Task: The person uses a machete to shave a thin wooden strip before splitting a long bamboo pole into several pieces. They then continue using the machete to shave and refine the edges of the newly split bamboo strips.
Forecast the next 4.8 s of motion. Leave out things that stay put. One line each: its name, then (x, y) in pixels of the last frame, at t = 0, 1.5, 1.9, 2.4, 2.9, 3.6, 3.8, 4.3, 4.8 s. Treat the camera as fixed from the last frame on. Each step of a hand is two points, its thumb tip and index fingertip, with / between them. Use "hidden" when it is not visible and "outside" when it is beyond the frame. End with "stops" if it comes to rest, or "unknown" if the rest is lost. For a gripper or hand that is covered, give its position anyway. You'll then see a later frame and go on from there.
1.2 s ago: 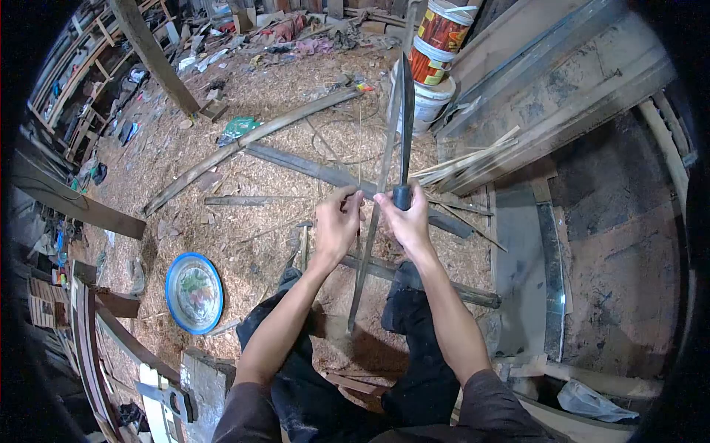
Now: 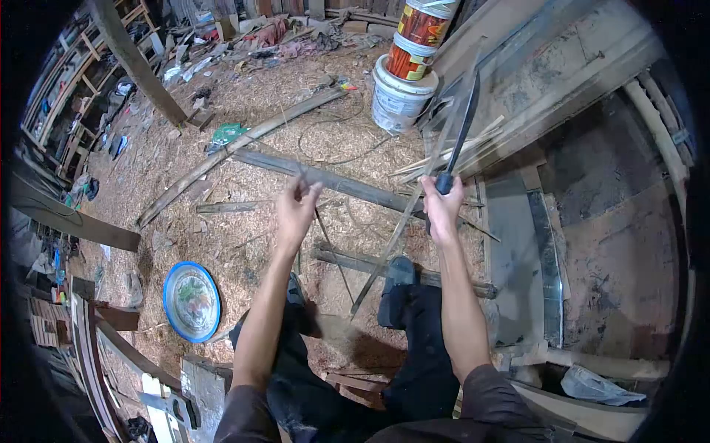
machete with dark handle: (458, 146) (469, 151) (457, 155) (437, 140) (409, 152) (410, 149) (394, 145) (374, 173) (380, 167)
long flat bamboo strip: (427, 177) (422, 180) (413, 181) (402, 175) (374, 177) (358, 191) (349, 178) (355, 203) (359, 196)
thin bamboo sliver: (307, 194) (236, 173) hidden hidden hidden hidden hidden hidden hidden
left hand: (321, 186)/(307, 177) (281, 204)/(284, 206) (349, 224)/(337, 203) (334, 221)/(333, 205) (299, 217)/(296, 196) (327, 212)/(325, 202) (303, 205)/(304, 192) (318, 208)/(320, 202) (328, 203)/(337, 186)
right hand: (423, 177)/(436, 176) (426, 169)/(441, 170) (414, 171)/(430, 175) (402, 176)/(413, 180) (363, 176)/(376, 185) (370, 184)/(382, 189) (377, 188)/(392, 192) (381, 207)/(399, 193) (385, 204)/(403, 193)

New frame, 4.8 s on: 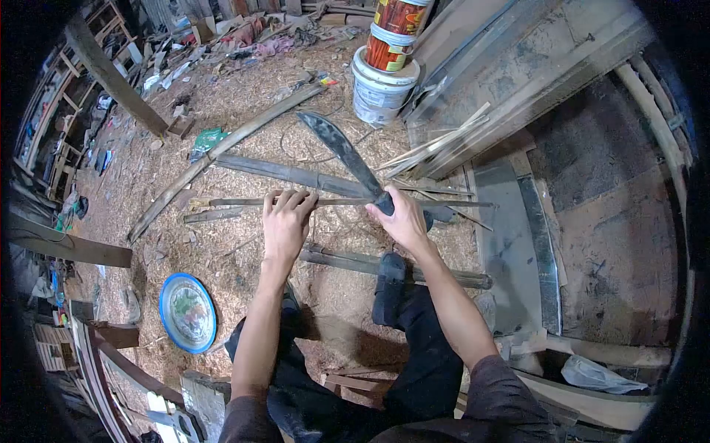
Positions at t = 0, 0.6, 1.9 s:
machete with dark handle: (358, 168) (356, 157) (199, 251)
long flat bamboo strip: (338, 202) (348, 189) (222, 334)
left hand: (306, 212)/(314, 194) (306, 203)/(307, 189) (204, 375)/(188, 368)
right hand: (366, 208)/(385, 195) (369, 197)/(385, 177) (247, 314)/(258, 269)

